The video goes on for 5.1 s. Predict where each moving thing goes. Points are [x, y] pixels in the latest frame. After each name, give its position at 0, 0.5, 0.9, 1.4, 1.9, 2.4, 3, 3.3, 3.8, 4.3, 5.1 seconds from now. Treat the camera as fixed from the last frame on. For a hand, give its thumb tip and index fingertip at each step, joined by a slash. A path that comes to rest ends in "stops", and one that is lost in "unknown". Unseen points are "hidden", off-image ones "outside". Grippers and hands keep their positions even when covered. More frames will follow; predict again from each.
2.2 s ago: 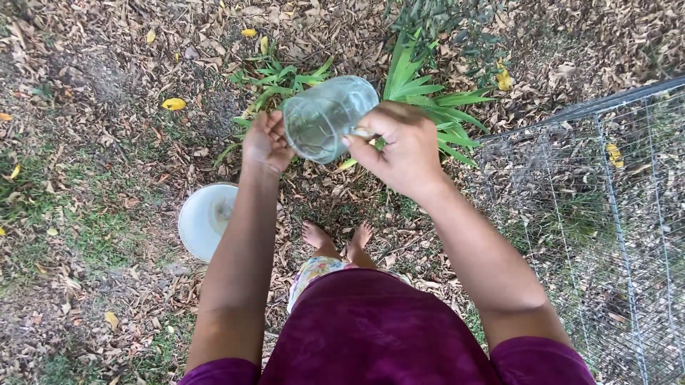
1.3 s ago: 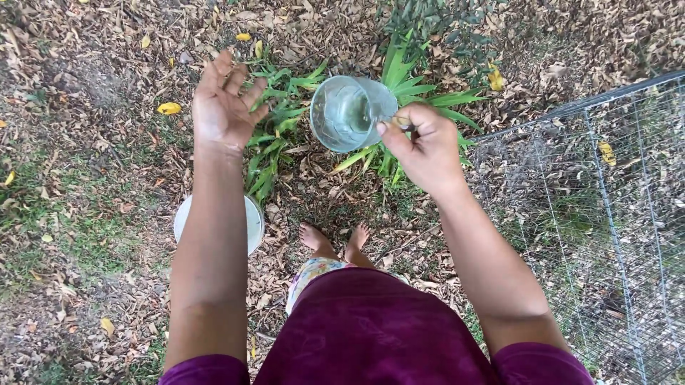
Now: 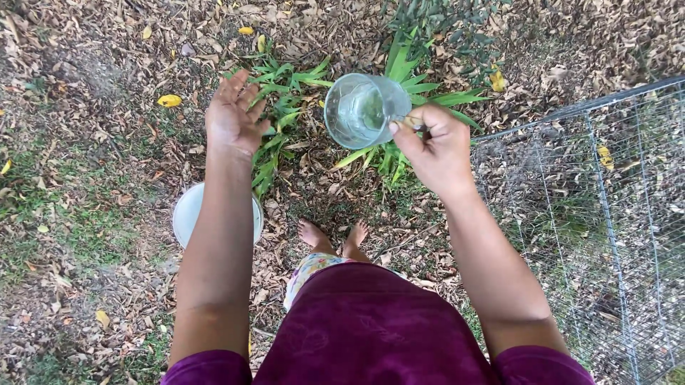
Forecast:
clear plastic measuring jug: [366, 110] [317, 120] [349, 107] [348, 120] [295, 107] [320, 97] [300, 108] [305, 90] [339, 102] [326, 129] [336, 110]
left hand: [227, 81]/[248, 72] [266, 115]/[285, 112] [233, 92]/[254, 92] [227, 92]/[242, 95] [244, 89]/[261, 87] [221, 52]/[244, 45] [260, 104]/[273, 99] [251, 102]/[262, 107] [212, 55]/[236, 51] [228, 95]/[252, 102] [210, 36]/[243, 38]
right hand: [394, 127]/[406, 130] [333, 142]/[351, 137] [377, 123]/[390, 126] [374, 136]/[387, 133] [316, 122]/[333, 117] [349, 105]/[362, 108] [318, 132]/[335, 125] [337, 104]/[352, 105] [373, 111]/[386, 123] [346, 141]/[360, 138] [366, 119]/[379, 134]

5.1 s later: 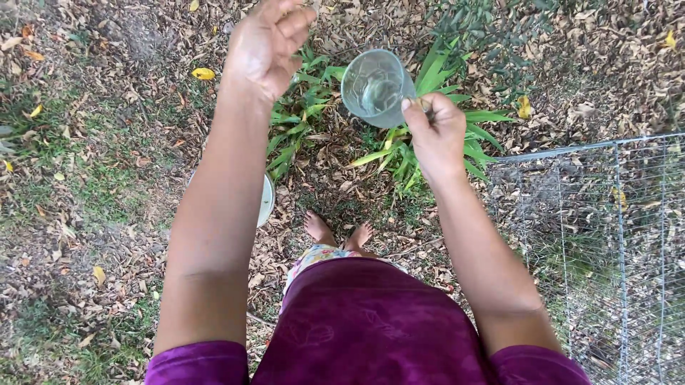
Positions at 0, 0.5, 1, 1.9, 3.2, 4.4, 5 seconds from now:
clear plastic measuring jug: [378, 89] [362, 107] [324, 104] [196, 124] [219, 162] [215, 189] [249, 196]
left hand: outside/[303, 3] [324, 113]/[335, 76] [338, 138]/[303, 68] [192, 128]/[150, 108] [139, 308]/[150, 300] [39, 343]/[56, 336] [98, 248]/[106, 245]
right hand: [406, 102]/[415, 119] [395, 134]/[398, 142] [366, 111]/[353, 117] outside [236, 158]/[240, 159] [225, 191]/[225, 199] [252, 205]/[254, 205]

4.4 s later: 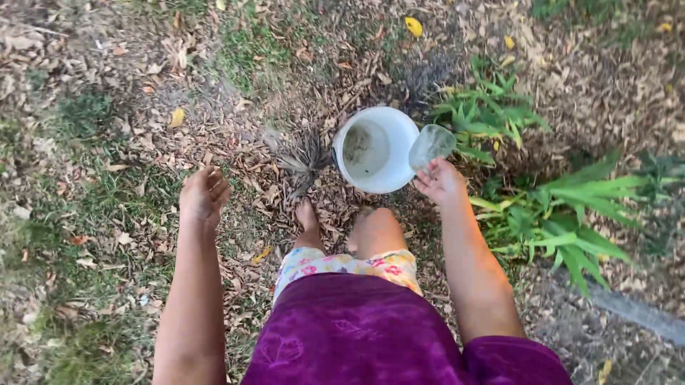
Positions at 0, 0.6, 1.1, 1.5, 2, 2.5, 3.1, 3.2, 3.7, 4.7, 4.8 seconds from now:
clear plastic measuring jug: [431, 148] [424, 170] [404, 168] [372, 160] [355, 153] [399, 128] [410, 7] outside outside outside outside
left hand: [209, 167]/[215, 170] [311, 119]/[306, 119] [350, 133]/[340, 122] [358, 121]/[364, 97] [349, 131]/[357, 99] [365, 126]/[371, 101] outside outside outside outside outside
right hand: [438, 157]/[434, 163] [424, 180]/[419, 181] [400, 176]/[396, 177] [366, 159]/[363, 160] [346, 156]/[347, 155] [395, 144]/[390, 143] [421, 37]/[413, 44] outside/[408, 5] outside outside outside

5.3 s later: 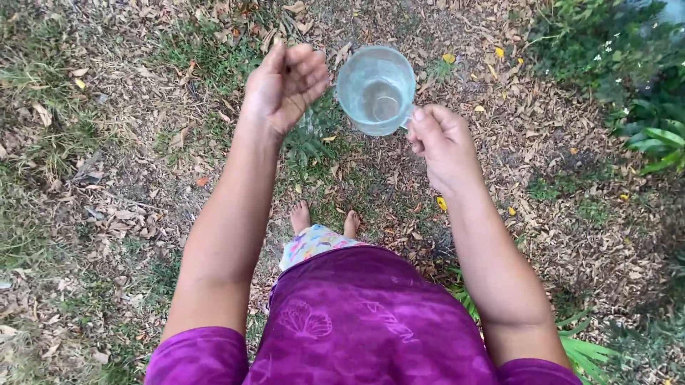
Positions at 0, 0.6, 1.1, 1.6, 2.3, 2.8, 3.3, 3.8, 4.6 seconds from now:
clear plastic measuring jug: [376, 91] [384, 117] [362, 104] [398, 117] [361, 102] [396, 117] [365, 120] [393, 110] [374, 126]
left hand: [278, 41]/[305, 53] [264, 72]/[287, 76] [286, 81]/[303, 94] [289, 50]/[317, 51] [294, 83]/[310, 94] [272, 35]/[308, 38] [301, 97]/[320, 96] [280, 45]/[310, 54] [304, 104]/[320, 104]
right hand: [418, 113]/[413, 128] [420, 140]/[419, 154] [399, 124]/[399, 139] [435, 138]/[432, 154] [392, 123]/[397, 140] [426, 136]/[426, 150] [388, 140]/[403, 151] [423, 131]/[429, 148] [394, 149]/[413, 160]

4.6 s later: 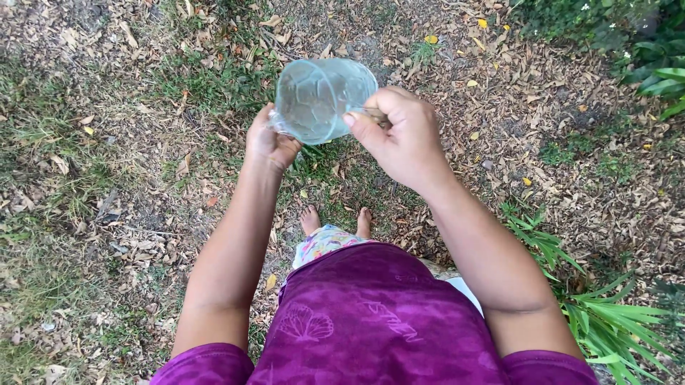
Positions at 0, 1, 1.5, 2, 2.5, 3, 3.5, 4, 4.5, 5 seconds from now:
clear plastic measuring jug: [325, 99] [359, 103] [323, 85] [360, 94] [332, 100] [343, 91] [367, 99] [330, 98] [362, 96] [358, 104]
left hand: [274, 100]/[288, 98] [246, 75]/[270, 69] [262, 92]/[276, 93] [223, 43]/[252, 39] [264, 96]/[283, 98] [248, 69]/[271, 76] [245, 60]/[275, 55] [282, 95]/[301, 91] [240, 60]/[277, 57] [271, 75]/[285, 73]
right hand: [350, 118]/[371, 126] [383, 121]/[398, 135] [346, 106]/[364, 115] [387, 108]/[398, 121] [352, 121]/[373, 123] [372, 105]/[388, 120] [391, 113]/[405, 126] [345, 122]/[367, 124] [388, 110]/[401, 123] [403, 113]/[405, 126]

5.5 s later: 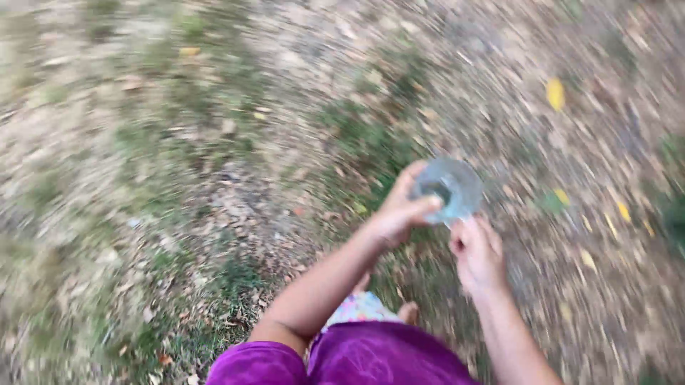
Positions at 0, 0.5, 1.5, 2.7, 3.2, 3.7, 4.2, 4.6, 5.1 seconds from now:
clear plastic measuring jug: [446, 191] [400, 185] [385, 160] [413, 168] [372, 176] [399, 186] [404, 179] [366, 171] [401, 183]
left hand: [437, 204]/[431, 165] [413, 202]/[382, 153] [396, 174]/[355, 131] [430, 204]/[407, 140] [371, 180]/[353, 153] [411, 202]/[379, 154] [415, 204]/[388, 147] [368, 178]/[347, 144] [410, 204]/[386, 149]
right hand: [472, 221]/[468, 236] [437, 175]/[426, 178] [419, 133]/[410, 146] [425, 163]/[406, 158] [474, 112]/[460, 129] [462, 162]/[456, 173] [420, 176]/[408, 177] [469, 134]/[450, 147] [452, 174]/[441, 183]

